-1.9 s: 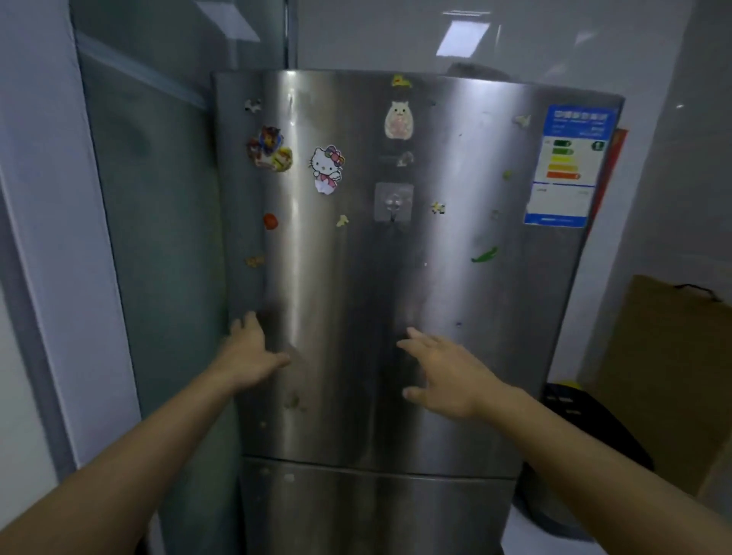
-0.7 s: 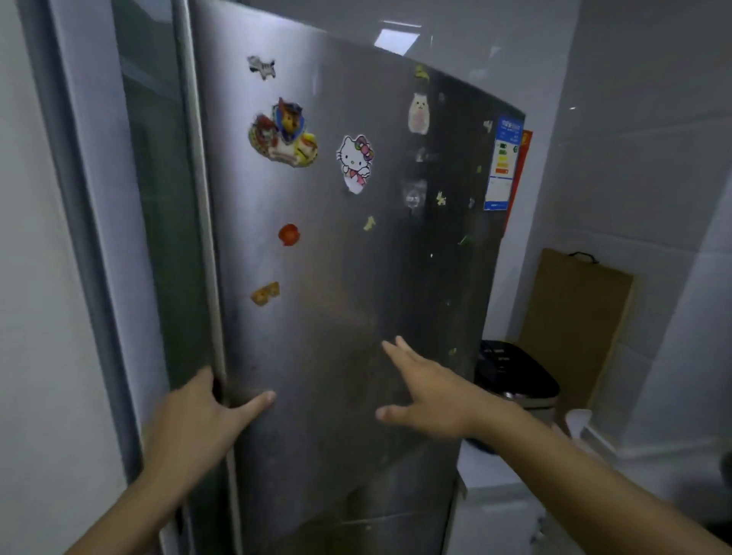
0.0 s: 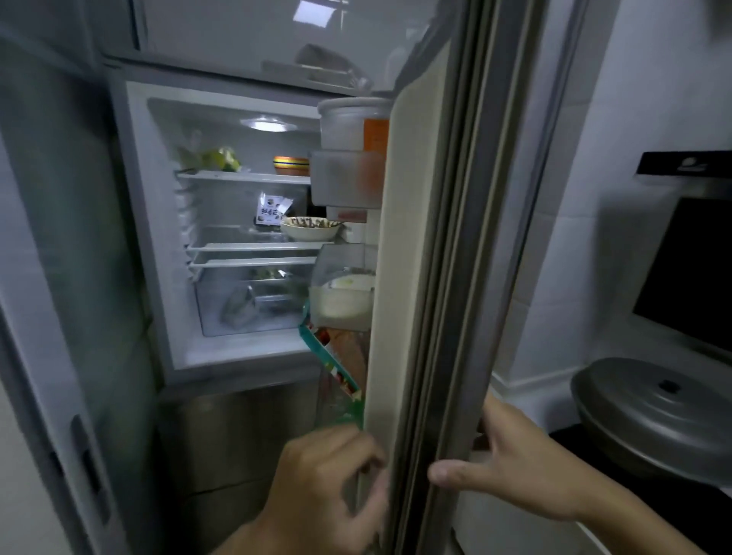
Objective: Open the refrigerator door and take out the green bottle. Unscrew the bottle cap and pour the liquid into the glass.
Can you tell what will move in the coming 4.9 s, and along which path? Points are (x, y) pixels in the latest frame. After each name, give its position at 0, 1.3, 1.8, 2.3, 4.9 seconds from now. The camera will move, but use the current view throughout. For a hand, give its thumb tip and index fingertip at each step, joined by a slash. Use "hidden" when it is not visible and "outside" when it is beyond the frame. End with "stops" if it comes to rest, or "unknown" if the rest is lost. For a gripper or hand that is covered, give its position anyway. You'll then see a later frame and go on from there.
stainless steel refrigerator door: (417, 275) (473, 293) (475, 290) (461, 282) hidden
green plastic bottle: (356, 414) (412, 432) (406, 408) (401, 433) hidden
yellow bottle cap: hidden (396, 409) (381, 370) (377, 354) hidden
left hand: (388, 472)/(380, 471) (409, 431)/(412, 406) (397, 390)/(393, 377) (425, 372)/(392, 358) unknown
right hand: (428, 467)/(425, 364) (524, 464)/(518, 438) (525, 469)/(517, 440) (506, 477)/(495, 432) unknown

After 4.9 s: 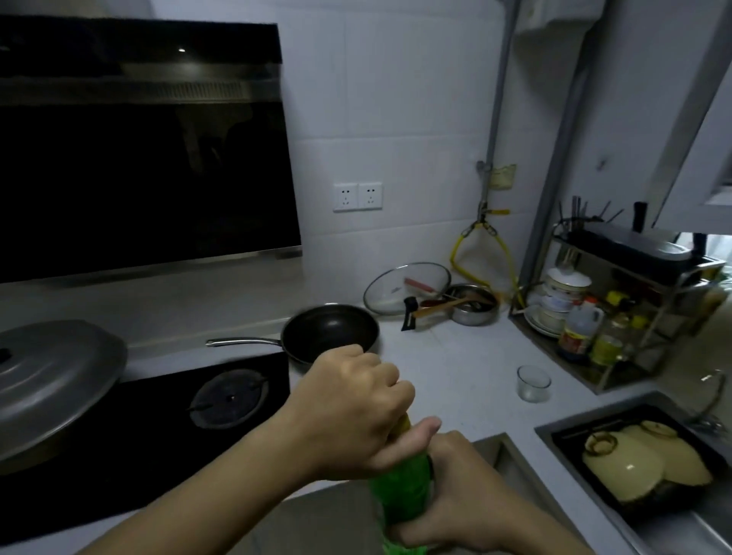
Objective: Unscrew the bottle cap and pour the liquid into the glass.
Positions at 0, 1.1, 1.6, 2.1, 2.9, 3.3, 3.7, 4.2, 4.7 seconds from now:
green plastic bottle: (403, 486) (402, 361) (494, 342) (513, 343) (515, 347) (524, 352) (528, 354) (531, 357) (538, 359)
yellow bottle cap: (400, 425) hidden hidden hidden (525, 321) hidden hidden hidden hidden
left hand: (432, 412)/(371, 415) (422, 317)/(389, 324) (503, 308)/(478, 316) (537, 309)/(510, 315) (530, 321)/(523, 318) (545, 323)/(531, 320) (548, 329)/(522, 328) (538, 339)/(552, 332) (553, 331)/(541, 329)
right hand: (424, 529)/(423, 490) (395, 378)/(408, 365) (480, 357)/(493, 348) (495, 352)/(501, 347) (499, 359)/(508, 351) (506, 364)/(520, 349) (508, 368)/(523, 352) (510, 362)/(520, 356) (519, 367)/(532, 359)

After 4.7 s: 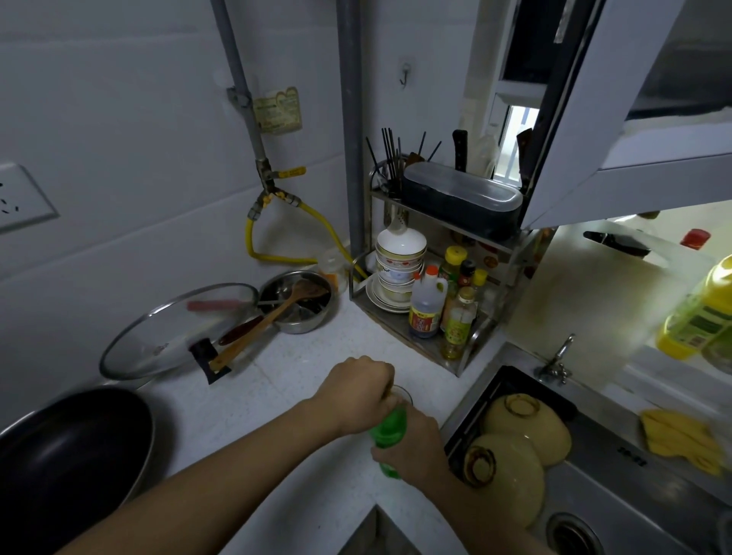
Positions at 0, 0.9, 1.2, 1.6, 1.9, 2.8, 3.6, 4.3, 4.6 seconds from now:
green plastic bottle: (390, 435) (406, 433) (409, 435) (430, 434) (438, 437) (441, 411) (456, 398) (457, 402) (463, 401)
yellow bottle cap: hidden (402, 394) (403, 386) (352, 402) (329, 423) (319, 429) (325, 430) stops
left hand: (401, 391)/(384, 386) (411, 396)/(390, 389) (412, 385)/(381, 397) (357, 398)/(345, 413) (334, 420)/(325, 433) (324, 426)/(316, 438) (330, 428)/(320, 441) (330, 432)/(322, 442) (332, 435)/(325, 444)
right hand: (369, 447)/(384, 421) (388, 441)/(403, 417) (394, 437)/(403, 424) (406, 445)/(427, 423) (421, 449)/(432, 425) (423, 421)/(433, 397) (447, 408)/(449, 380) (455, 419)/(450, 386) (460, 422)/(455, 383)

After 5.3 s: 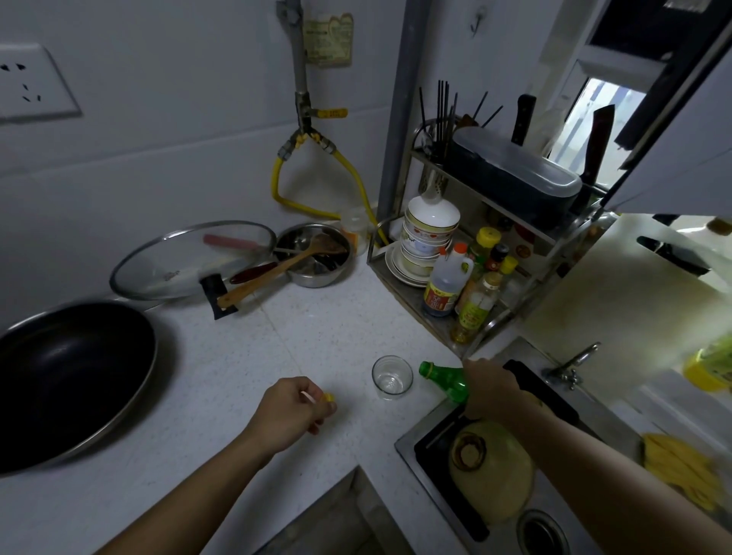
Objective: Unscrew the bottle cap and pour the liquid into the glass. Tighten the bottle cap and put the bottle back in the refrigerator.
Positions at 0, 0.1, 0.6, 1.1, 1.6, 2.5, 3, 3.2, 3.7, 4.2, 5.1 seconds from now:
green plastic bottle: (471, 390) (471, 391) (470, 392) (470, 392) (452, 381) (391, 407) (383, 413) (378, 411) (369, 410) (357, 410) (344, 428)
yellow bottle cap: (328, 398) (329, 398) (327, 398) (328, 398) (356, 356) (360, 348) (348, 359) (348, 357) (337, 352) hidden hidden
left hand: (335, 400)/(326, 406) (336, 401)/(326, 406) (333, 403)/(323, 407) (334, 402)/(326, 404) (359, 364)/(352, 362) (364, 358)/(370, 343) (336, 365)/(367, 357) (339, 368)/(377, 356) (348, 368)/(349, 355) (352, 313)/(306, 352) (345, 337)/(297, 368)
right hand: (467, 409)/(466, 369) (468, 408)/(466, 371) (469, 411)/(465, 371) (462, 413)/(464, 372) (437, 401)/(446, 371) (372, 429)/(380, 386) (365, 433)/(378, 394) (361, 430)/(371, 389) (354, 435)/(364, 394) (337, 430)/(352, 392) (322, 452)/(338, 413)

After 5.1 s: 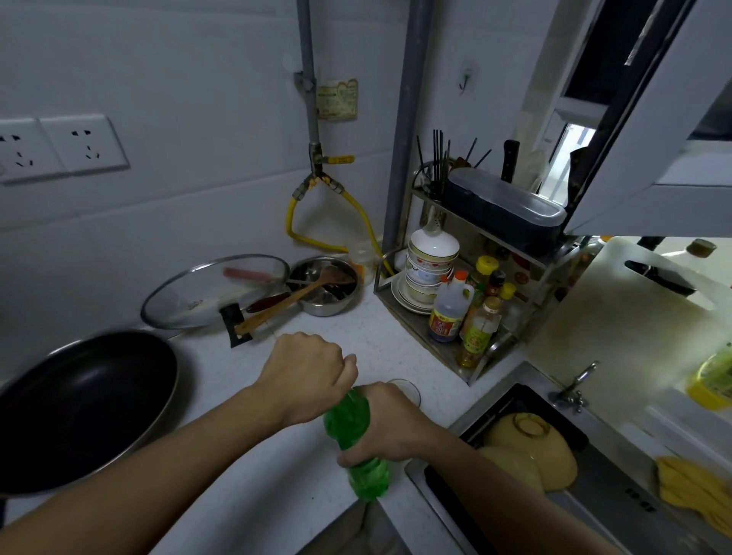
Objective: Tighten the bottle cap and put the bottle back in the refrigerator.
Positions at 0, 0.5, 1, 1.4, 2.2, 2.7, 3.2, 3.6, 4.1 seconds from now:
green plastic bottle: (356, 438) (351, 469) (339, 478) (322, 409) hidden hidden hidden hidden hidden
left hand: (356, 350)/(314, 378) (376, 413)/(339, 406) (379, 422)/(346, 399) (324, 456)/(280, 380) unknown
right hand: (336, 461)/(350, 425) (348, 491)/(329, 444) (335, 511)/(305, 465) (306, 434)/(294, 386) unknown

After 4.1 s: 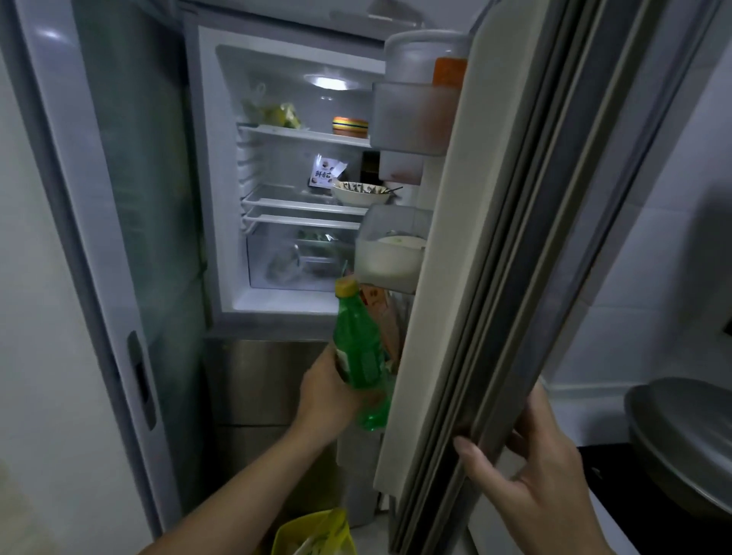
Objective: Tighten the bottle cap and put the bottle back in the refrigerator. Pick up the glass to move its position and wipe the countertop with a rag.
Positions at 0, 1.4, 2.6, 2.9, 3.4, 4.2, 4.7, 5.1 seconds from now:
stainless steel refrigerator door: (469, 269) (266, 208) (331, 168) (327, 166) (316, 172) (417, 215) hidden hidden
left hand: (387, 396)/(365, 353) (236, 304)/(246, 293) (281, 301)/(275, 241) (295, 285)/(290, 229) (292, 278)/(290, 231) (488, 397)/(496, 363) outside unknown
right hand: (453, 445)/(498, 349) (222, 361)/(303, 289) (350, 277)/(352, 232) (358, 272)/(359, 228) (360, 276)/(361, 234) (537, 416)/(553, 404) unknown

